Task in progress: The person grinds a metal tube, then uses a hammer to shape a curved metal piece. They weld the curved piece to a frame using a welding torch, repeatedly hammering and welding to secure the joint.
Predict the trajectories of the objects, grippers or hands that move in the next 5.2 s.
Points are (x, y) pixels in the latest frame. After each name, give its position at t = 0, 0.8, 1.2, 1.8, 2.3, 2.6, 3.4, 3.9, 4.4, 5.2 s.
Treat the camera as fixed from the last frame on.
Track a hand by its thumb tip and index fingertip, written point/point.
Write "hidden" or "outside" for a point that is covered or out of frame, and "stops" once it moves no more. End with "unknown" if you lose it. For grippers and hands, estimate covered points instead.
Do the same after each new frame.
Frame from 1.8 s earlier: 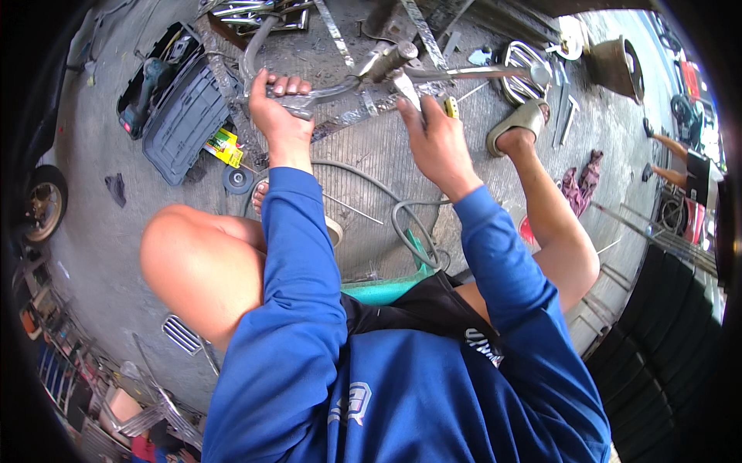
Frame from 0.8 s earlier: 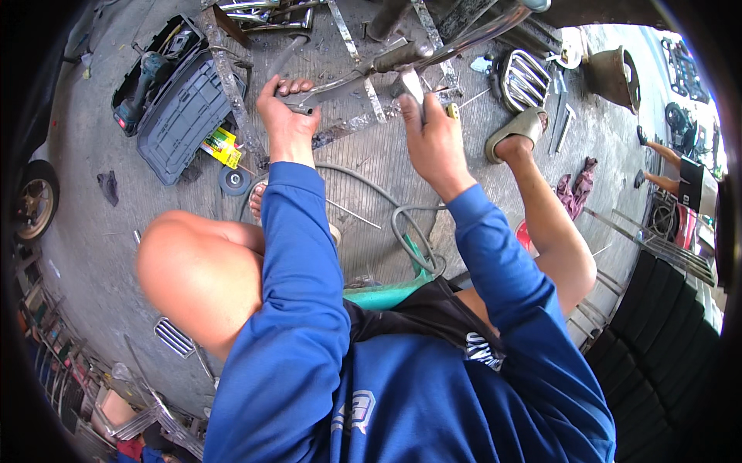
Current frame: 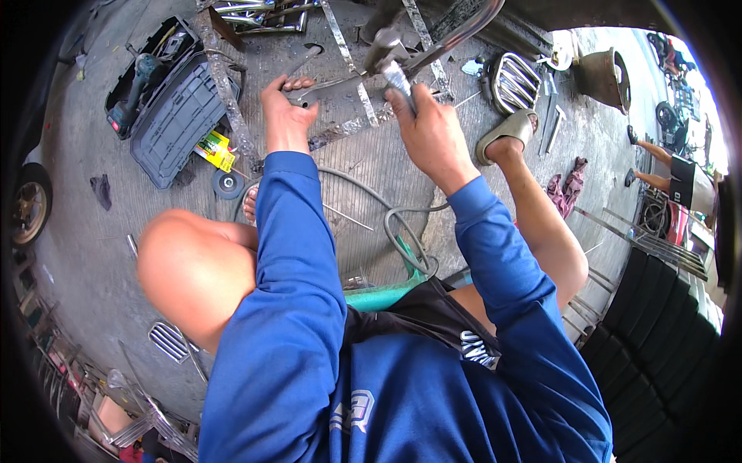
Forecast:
curved metal tube stand: (334, 83) (336, 83) (334, 86) (333, 80) (333, 81) (331, 79) (355, 81) (310, 125) (298, 103) (282, 104)
steel hammer: (394, 73) (401, 53) (422, 40) (399, 70) (410, 59) (421, 58) (454, 179) (396, 200) stops
yellow welding electrode holder with rod: (445, 115) (445, 115) (445, 115) (445, 115) (445, 115) (445, 115) (445, 115) (445, 115) (465, 128) (541, 233)
left hand: (281, 76)/(281, 87) (285, 77)/(284, 86) (282, 71)/(282, 81) (282, 64)/(281, 75) (279, 69)/(280, 80) (279, 63)/(279, 73) (276, 49)/(282, 63) (214, 114)/(227, 127) (205, 89)/(214, 101) (195, 87)/(204, 103)
right hand: (393, 91)/(416, 103) (395, 83)/(415, 92) (406, 75)/(428, 88) (400, 90)/(422, 102) (392, 94)/(416, 103) (399, 87)/(416, 97) (446, 186)/(451, 197) (407, 178)/(421, 170) (448, 146)/(462, 148) (477, 315)/(507, 212)

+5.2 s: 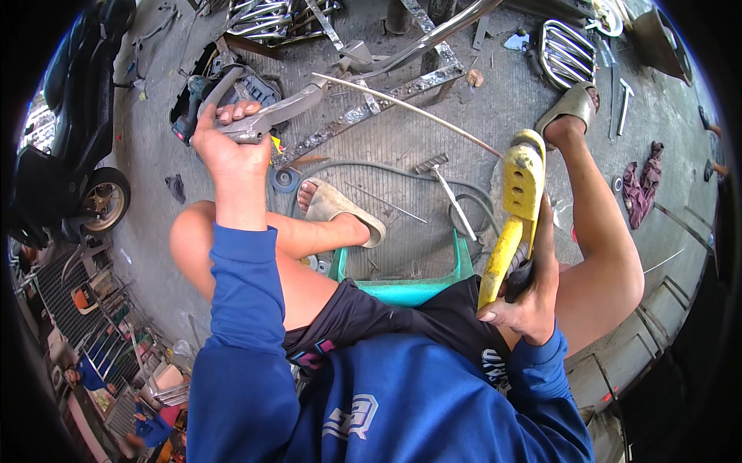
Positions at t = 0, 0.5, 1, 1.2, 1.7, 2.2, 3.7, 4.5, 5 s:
curved metal tube stand: (290, 106) (288, 106) (286, 107) (285, 107) (286, 106) (287, 105) (302, 106) (305, 136) (272, 130)
yellow welding electrode holder with rod: (518, 214) (512, 195) (505, 190) (504, 189) (514, 186) (505, 179) (600, 217) (596, 278) (554, 126)
left hand: (213, 106)/(219, 118) (209, 106)/(214, 120) (209, 106)/(213, 119) (210, 106)/(214, 121) (211, 103)/(214, 116) (206, 104)/(212, 118) (208, 95)/(226, 111) (391, 219)/(374, 216) (259, 128)/(241, 113)
right hand: (472, 322)/(537, 197) (470, 313)/(534, 199) (470, 306)/(528, 197) (470, 306)/(526, 196) (478, 302)/(527, 199) (473, 303)/(529, 194) (532, 305)/(571, 209) (568, 261)/(590, 191) (525, 161)/(554, 127)

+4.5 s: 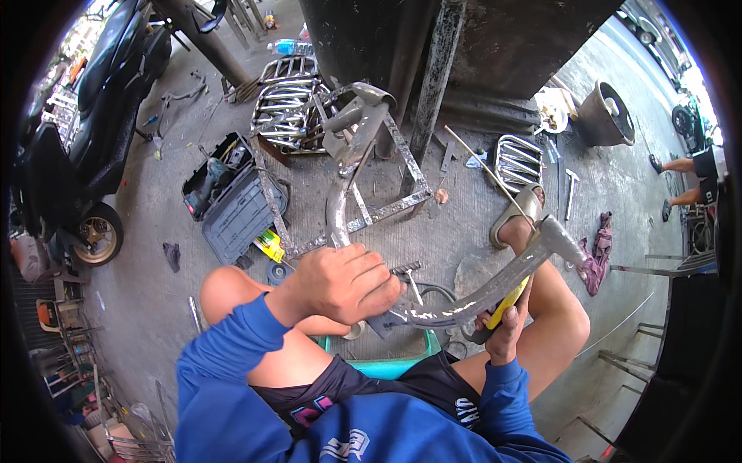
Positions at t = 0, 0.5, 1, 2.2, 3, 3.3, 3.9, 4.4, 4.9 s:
curved metal tube stand: (340, 231) (326, 224) (291, 204) (299, 147) (311, 170) (310, 170) (303, 171) stops
steel hammer: (413, 284) (413, 284) (413, 284) (435, 269) (389, 222) (389, 216) (375, 215) (371, 198) (356, 203)
yellow welding electrode holder with rod: (511, 296) (487, 221) (439, 232) (436, 245) stops
left hand: (386, 287)/(378, 281) (317, 221)/(312, 209) (273, 213)/(256, 203) (303, 120)/(304, 120) (318, 122)/(307, 115) (316, 125)/(307, 116) (303, 132)/(292, 136) (300, 136)/(288, 138) (298, 140)/(286, 140)
right hand: (507, 309)/(527, 265) (478, 256)/(499, 227) (441, 260)/(445, 241) (424, 277)/(424, 292) (361, 228)/(380, 233) (362, 220)/(381, 229) (353, 221)/(374, 227) (357, 212)/(375, 223) (351, 219)/(370, 222)

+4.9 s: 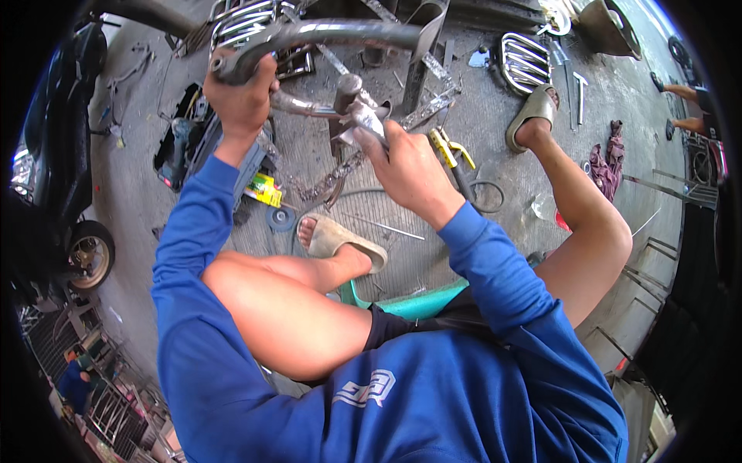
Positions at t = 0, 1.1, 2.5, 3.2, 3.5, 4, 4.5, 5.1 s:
curved metal tube stand: (282, 93) (420, 408) (378, 338) (311, 118) (257, 87) (398, 340) (386, 256) (115, 58)
steel hammer: (364, 118) (454, 218) (466, 174) (505, 189) (534, 182) (513, 123) (462, 89) (420, 185)
left hand: (272, 56)/(255, 60) (466, 425)/outside (367, 232)/(392, 376) (253, 67)/(161, 112) (181, 66)/(80, 164) (362, 202)/(364, 390) (354, 136)/(352, 250) unknown
right hand: (364, 139)/(388, 139) (421, 239)/(447, 212) (417, 197)/(437, 160) (470, 193)/(444, 182) (489, 185)/(468, 171) (471, 147)/(463, 138) (428, 124)/(436, 133) (421, 194)/(434, 193)

